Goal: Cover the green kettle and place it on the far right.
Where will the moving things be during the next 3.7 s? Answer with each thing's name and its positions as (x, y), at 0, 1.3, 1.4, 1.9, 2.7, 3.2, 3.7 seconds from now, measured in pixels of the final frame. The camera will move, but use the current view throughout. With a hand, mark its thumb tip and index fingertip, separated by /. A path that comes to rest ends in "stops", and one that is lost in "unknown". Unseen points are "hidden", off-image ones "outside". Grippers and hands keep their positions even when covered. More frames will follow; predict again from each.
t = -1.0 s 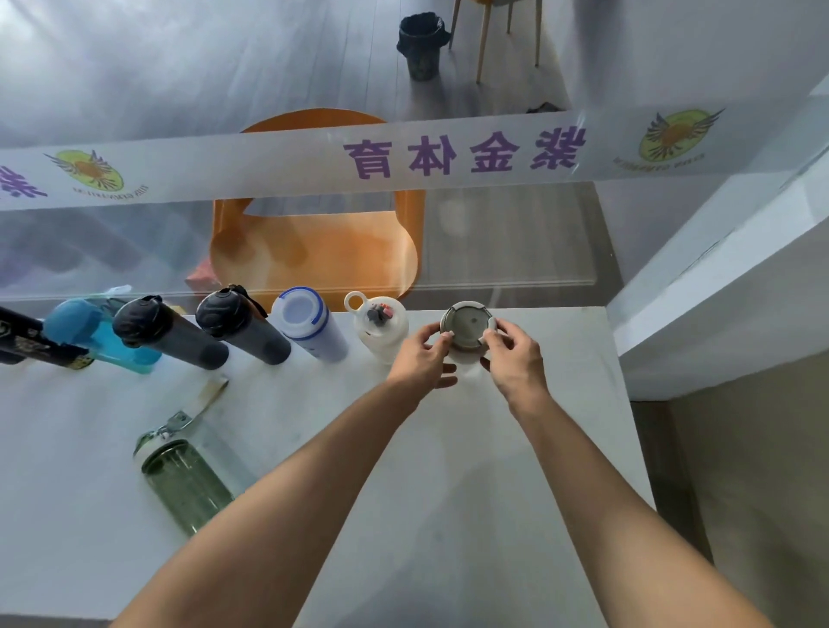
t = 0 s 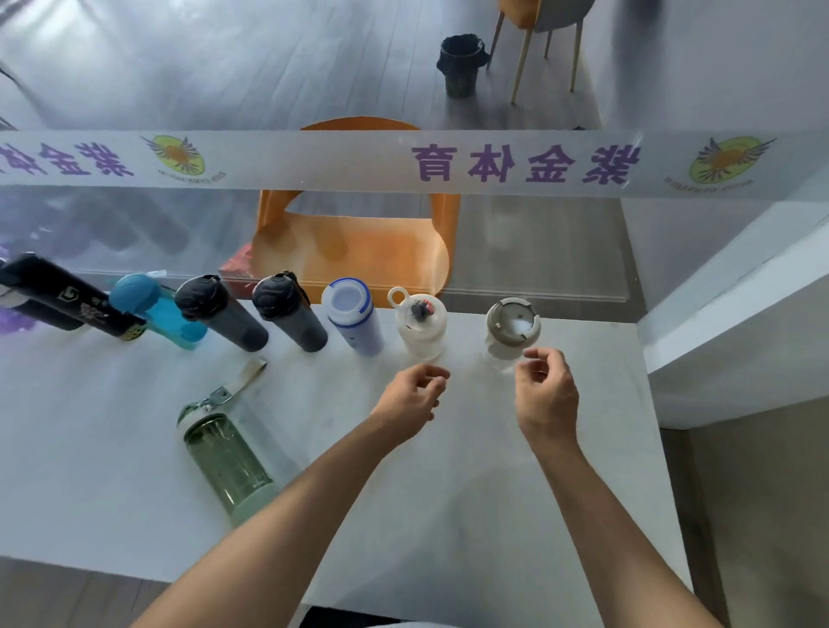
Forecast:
green translucent water bottle: (227, 461) (215, 463) (218, 465) (232, 480) (503, 447) (622, 350) (625, 340)
left hand: (439, 379)/(447, 379) (192, 427)/(200, 419) (197, 425)/(206, 414) (228, 412)/(246, 421) (502, 415)/(512, 410) (611, 323)/(622, 327) (613, 324)/(617, 311)
right hand: (522, 363)/(525, 357) (216, 416)/(243, 407) (220, 413)/(255, 402) (267, 425)/(273, 432) (544, 424)/(530, 447) (654, 312)/(642, 334) (662, 303)/(645, 315)

